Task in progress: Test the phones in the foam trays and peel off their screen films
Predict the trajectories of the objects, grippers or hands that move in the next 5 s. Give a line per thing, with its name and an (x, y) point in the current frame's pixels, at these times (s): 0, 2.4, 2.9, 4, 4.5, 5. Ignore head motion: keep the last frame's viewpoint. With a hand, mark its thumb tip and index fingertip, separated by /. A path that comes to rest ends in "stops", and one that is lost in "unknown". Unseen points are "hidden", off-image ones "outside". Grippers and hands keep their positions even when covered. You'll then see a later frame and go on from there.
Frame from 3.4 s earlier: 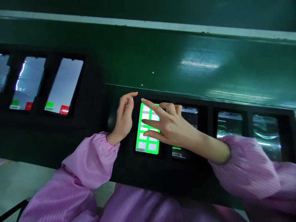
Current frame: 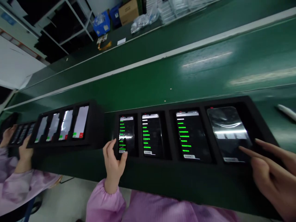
left hand: (124, 150)/(116, 139) (128, 149)/(124, 140) (149, 158)/(147, 145) (151, 158)/(150, 147) unknown
right hand: (252, 157)/(237, 146) (203, 156)/(196, 148) (203, 154)/(198, 149) (200, 155)/(196, 151) (198, 146)/(202, 139) (259, 157)/(236, 149)

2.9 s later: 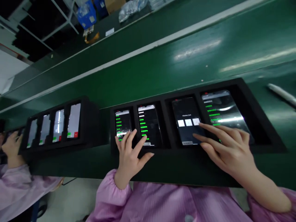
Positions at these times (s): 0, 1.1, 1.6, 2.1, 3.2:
right hand: (201, 138)/(196, 134) (198, 140)/(194, 136) (195, 131)/(199, 124) (256, 133)/(233, 128) (223, 150)/(209, 138)

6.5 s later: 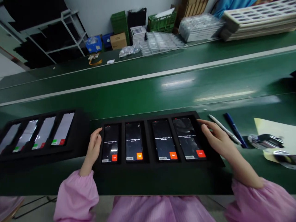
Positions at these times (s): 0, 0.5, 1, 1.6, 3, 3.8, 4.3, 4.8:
left hand: (99, 134)/(101, 129) (104, 125)/(107, 125) (103, 125)/(106, 125) (129, 124)/(128, 125) (128, 167)/(127, 154) (131, 166)/(129, 155) (103, 168)/(99, 158) (105, 157)/(103, 146)
right hand: (200, 124)/(196, 121) (192, 118)/(188, 120) (195, 117)/(189, 118) (163, 118)/(164, 122) (182, 152)/(173, 149) (182, 150)/(175, 149) (181, 153)/(171, 147) (198, 138)/(191, 135)

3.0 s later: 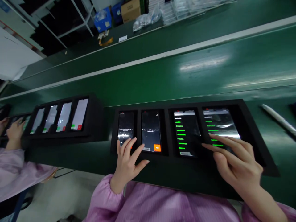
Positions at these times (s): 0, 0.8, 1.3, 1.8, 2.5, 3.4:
left hand: (144, 157)/(143, 144) (147, 157)/(145, 146) (118, 155)/(114, 146) (120, 145)/(117, 134) (145, 128)/(146, 126) (122, 128)/(122, 121)
right hand: (215, 150)/(202, 146) (215, 148)/(205, 146) (214, 151)/(200, 143) (244, 135)/(228, 130) (189, 126)/(187, 126) (206, 123)/(202, 119)

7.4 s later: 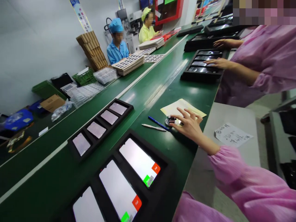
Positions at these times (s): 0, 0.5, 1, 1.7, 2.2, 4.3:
black foam tray with four phones: hidden (115, 202) (105, 217) stops
clear screen film with label: (139, 160) (139, 160) (139, 160) (144, 165) (140, 164) (125, 146)
clear screen film with label: (119, 192) (119, 192) (119, 192) (121, 197) (130, 213) (121, 207)
right hand: (170, 123)/(170, 117) (155, 135)/(148, 125) (133, 144)/(129, 138) (121, 151)/(124, 153) unknown

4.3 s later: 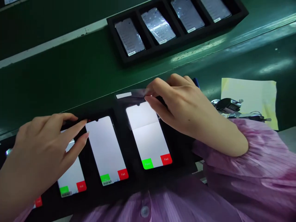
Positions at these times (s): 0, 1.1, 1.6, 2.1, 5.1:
clear screen film with label: (136, 99) (143, 119) (125, 140) (109, 160) hidden
clear screen film with label: (107, 151) (109, 151) (116, 143) stops
left hand: (80, 132)/(82, 124) (89, 201)/(99, 208) outside (46, 158)/(57, 153) (24, 165)/(30, 167)
right hand: (150, 94)/(147, 95) (157, 123)/(155, 124) unknown

